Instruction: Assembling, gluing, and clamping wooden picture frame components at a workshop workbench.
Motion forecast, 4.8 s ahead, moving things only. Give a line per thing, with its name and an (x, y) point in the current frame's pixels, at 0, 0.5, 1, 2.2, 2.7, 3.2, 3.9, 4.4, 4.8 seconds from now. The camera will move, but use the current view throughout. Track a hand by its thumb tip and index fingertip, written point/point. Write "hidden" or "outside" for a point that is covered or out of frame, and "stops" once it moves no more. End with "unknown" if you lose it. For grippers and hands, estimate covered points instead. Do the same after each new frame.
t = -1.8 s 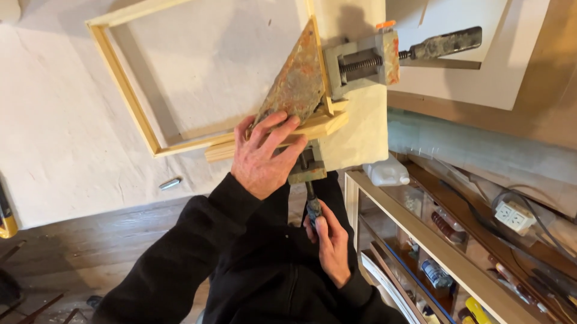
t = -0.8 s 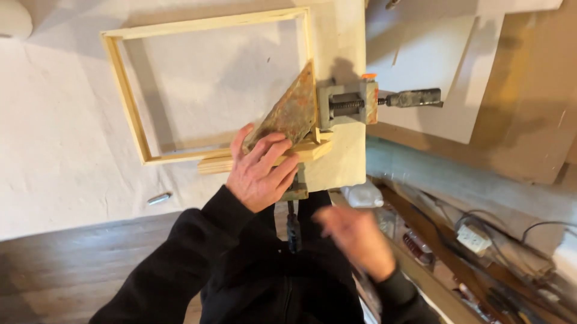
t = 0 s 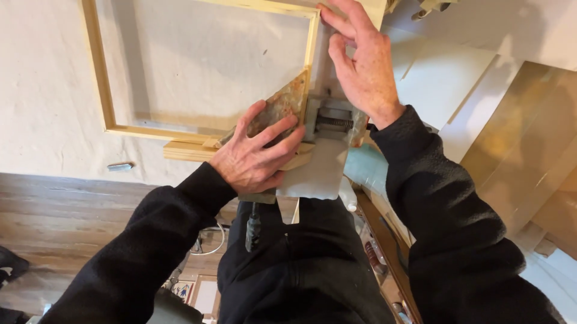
dark clamp screw handle: hidden hidden (392, 128) (395, 121) (392, 120) (392, 120) (385, 121) (381, 121) (382, 126)
left hand: (280, 172)/(293, 145) (282, 177)/(290, 154) (284, 172)/(288, 153) (284, 166)/(287, 147) (286, 166)/(286, 152) (286, 162)/(295, 141) (281, 168)/(294, 142) stops
right hand: (337, 34)/outside (331, 59)/(339, 8) (394, 139)/(398, 121) (401, 134)/(400, 109) (369, 53)/(366, 44) (305, 25)/(305, 32) (351, 83)/(353, 62) (374, 118)/(387, 114) (373, 129)/(391, 133)

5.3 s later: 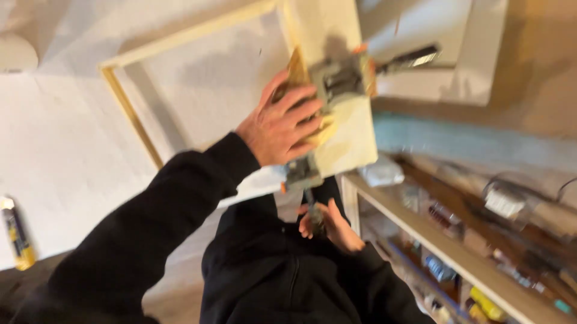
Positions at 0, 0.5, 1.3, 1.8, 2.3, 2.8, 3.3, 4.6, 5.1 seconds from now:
short mitered wood strip: (320, 133) (320, 133) (263, 152) (262, 147) (261, 147) (264, 148) (266, 149) (254, 154) (259, 156)
left hand: (314, 148)/(314, 119) (303, 141)/(304, 114) (218, 153)/(226, 144) (218, 150)/(230, 141) (219, 148)/(229, 140) (215, 149)/(225, 144) (214, 150)/(225, 141) (206, 151)/(214, 143) (204, 152)/(212, 141)
right hand: (328, 199)/(300, 210) (302, 210)/(319, 198) (269, 166)/(319, 131) (274, 161)/(310, 130) (274, 161)/(302, 131) (276, 162)/(306, 129) (278, 165)/(306, 130) (300, 125)/(306, 127) (302, 136)/(309, 132)

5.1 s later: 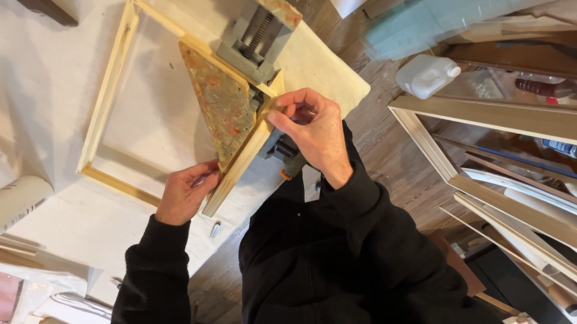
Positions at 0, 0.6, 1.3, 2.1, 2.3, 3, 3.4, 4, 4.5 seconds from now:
dark clamp screw handle: hidden hidden hidden hidden hidden (330, 193) (332, 188) (321, 181) (325, 176)
short mitered wood strip: (243, 158) (242, 162) (240, 162) (233, 164) (234, 164) (242, 160) (244, 159) (255, 128) (273, 103)
left hand: (215, 178)/(219, 163) (214, 178)/(218, 163) (210, 180)/(214, 166) (206, 178)/(210, 165) (206, 178)/(210, 164) (213, 180)/(219, 167) (215, 179)/(220, 165) (252, 160)/(247, 139) (283, 138)/(268, 103)
right hand: (272, 114)/(279, 105) (256, 145)/(290, 109) (254, 146)/(285, 111) (253, 147)/(283, 114) (252, 147)/(287, 103) (341, 182)/(333, 187) (339, 176)/(326, 192) (321, 181)/(326, 168) (323, 179)/(329, 167)

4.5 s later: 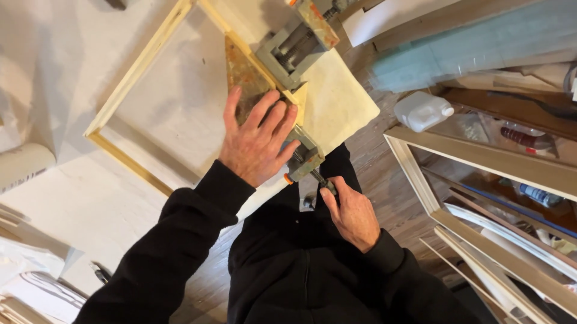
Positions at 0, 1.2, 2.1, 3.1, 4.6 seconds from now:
dark clamp screw handle: (330, 188) (343, 199) (349, 193) outside hidden
dark clamp screw handle: hidden (377, 5) (368, 17) (189, 272) (189, 272)
short mitered wood strip: (296, 108) (239, 173) stops
small silver nail holder: (204, 232) (204, 232) (204, 232) (222, 317) outside
left hand: (297, 144)/(291, 107) (369, 188)/(375, 200) (355, 176)/(356, 181) (231, 309)/(231, 296) outside/(242, 316)
right hand: (323, 189)/(330, 179) (386, 16)/outside (381, 16)/outside (225, 317)/(208, 321) outside

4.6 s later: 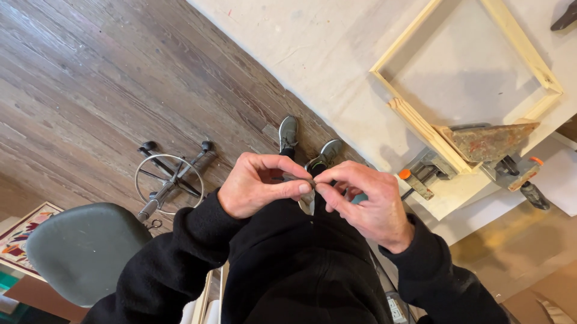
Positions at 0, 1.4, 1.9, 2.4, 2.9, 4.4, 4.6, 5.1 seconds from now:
small silver nail holder: (309, 183) (315, 193) (315, 194) (318, 196) (315, 197) (314, 199) (315, 200) (324, 193)
left hand: (301, 186)/(307, 179) (306, 195)/(315, 189) (307, 197)/(315, 194) (310, 198)/(318, 195) (305, 201)/(314, 194) (312, 204)/(319, 202) (315, 208)/(321, 205) (326, 197)/(332, 194)
right hand: (321, 189)/(320, 181) (323, 202)/(327, 191) (321, 201)/(326, 193) (325, 199)/(330, 193) (325, 202)/(327, 191) (328, 208)/(326, 196) (330, 211)/(327, 197) (354, 200)/(357, 198)

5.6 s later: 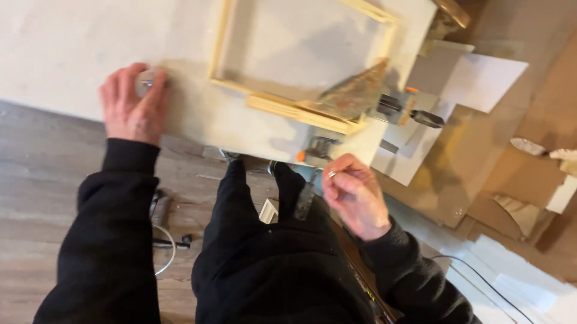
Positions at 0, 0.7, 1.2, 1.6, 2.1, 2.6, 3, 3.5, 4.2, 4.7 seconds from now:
small silver nail holder: (145, 83) (170, 82) (170, 82) (170, 82) (170, 82) (170, 82) hidden hidden hidden hidden
tiny metal nail: (331, 175) (373, 121) (373, 120) hidden hidden hidden hidden hidden hidden hidden
wooden-handled hammer: (453, 12) hidden hidden hidden (525, 86) (446, 163) (434, 168) (426, 170) stops
left hand: (158, 90)/(157, 77) (369, 129)/(372, 122) (368, 128)/(370, 125) (371, 127)/(372, 126) (368, 131)/(369, 131) (365, 135)/(366, 135) (363, 136)/(363, 135) stops
right hand: (337, 175)/(336, 174) (379, 128)/(378, 122) (385, 117)/(385, 112) unknown

